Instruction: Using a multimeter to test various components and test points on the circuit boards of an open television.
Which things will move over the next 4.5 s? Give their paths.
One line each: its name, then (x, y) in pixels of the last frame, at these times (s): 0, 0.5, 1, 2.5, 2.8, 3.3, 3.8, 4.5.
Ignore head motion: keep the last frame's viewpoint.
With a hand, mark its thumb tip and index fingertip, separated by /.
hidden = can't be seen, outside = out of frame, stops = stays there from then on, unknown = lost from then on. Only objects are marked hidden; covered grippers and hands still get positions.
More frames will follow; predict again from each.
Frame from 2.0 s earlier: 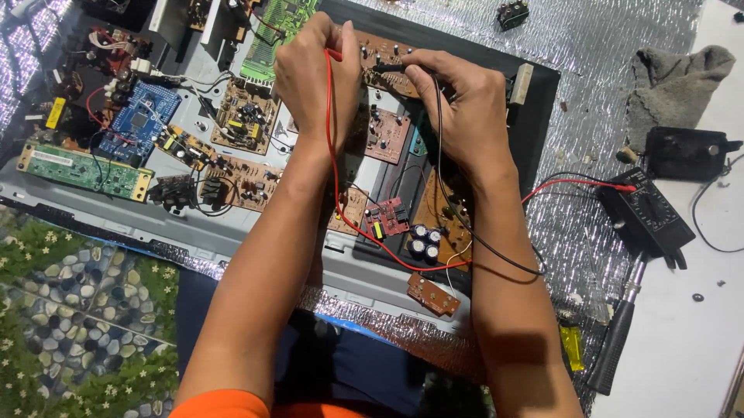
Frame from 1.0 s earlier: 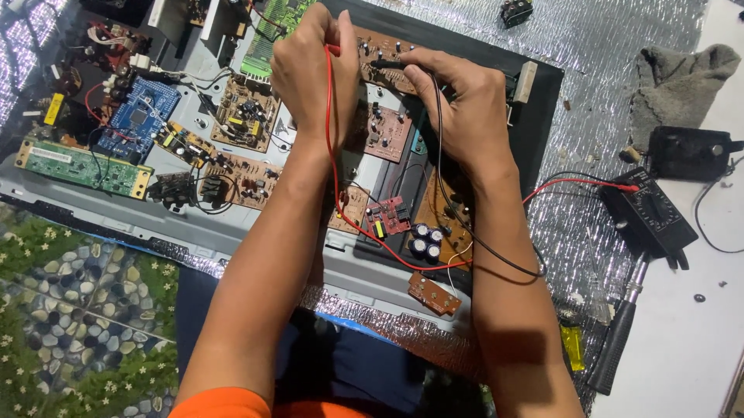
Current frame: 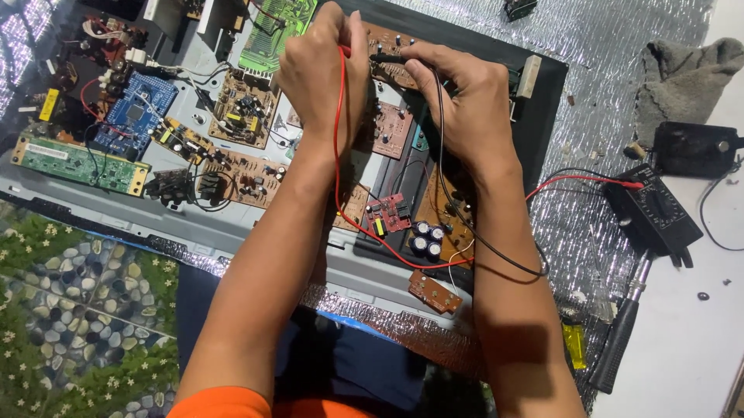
left hand: (351, 13)/(348, 41) (343, 15)/(339, 44) (345, 14)/(340, 43) (351, 16)/(350, 34) (346, 17)/(349, 22) (346, 16)/(342, 37) (336, 20)/(332, 37) (336, 17)/(335, 48)

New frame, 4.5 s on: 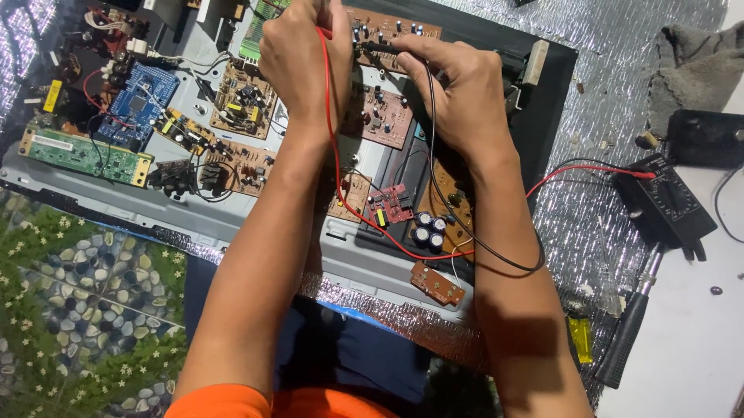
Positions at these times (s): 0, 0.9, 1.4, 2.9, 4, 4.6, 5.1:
red multimeter probe: (325, 34) (313, 22) (325, 15) (344, 20) (345, 18) (347, 19) (336, 19)
black multimeter probe: (381, 48) (377, 30) (359, 24) (370, 21) stops
left hand: outside/(330, 33) outside/(322, 18) outside/(329, 22) (343, 3)/(344, 25) (345, 3)/(347, 17) (346, 5)/(349, 21) (334, 3)/(340, 18)
right hand: (404, 57)/(401, 38) (406, 31)/(398, 11) (380, 1)/(374, 2) outside stops

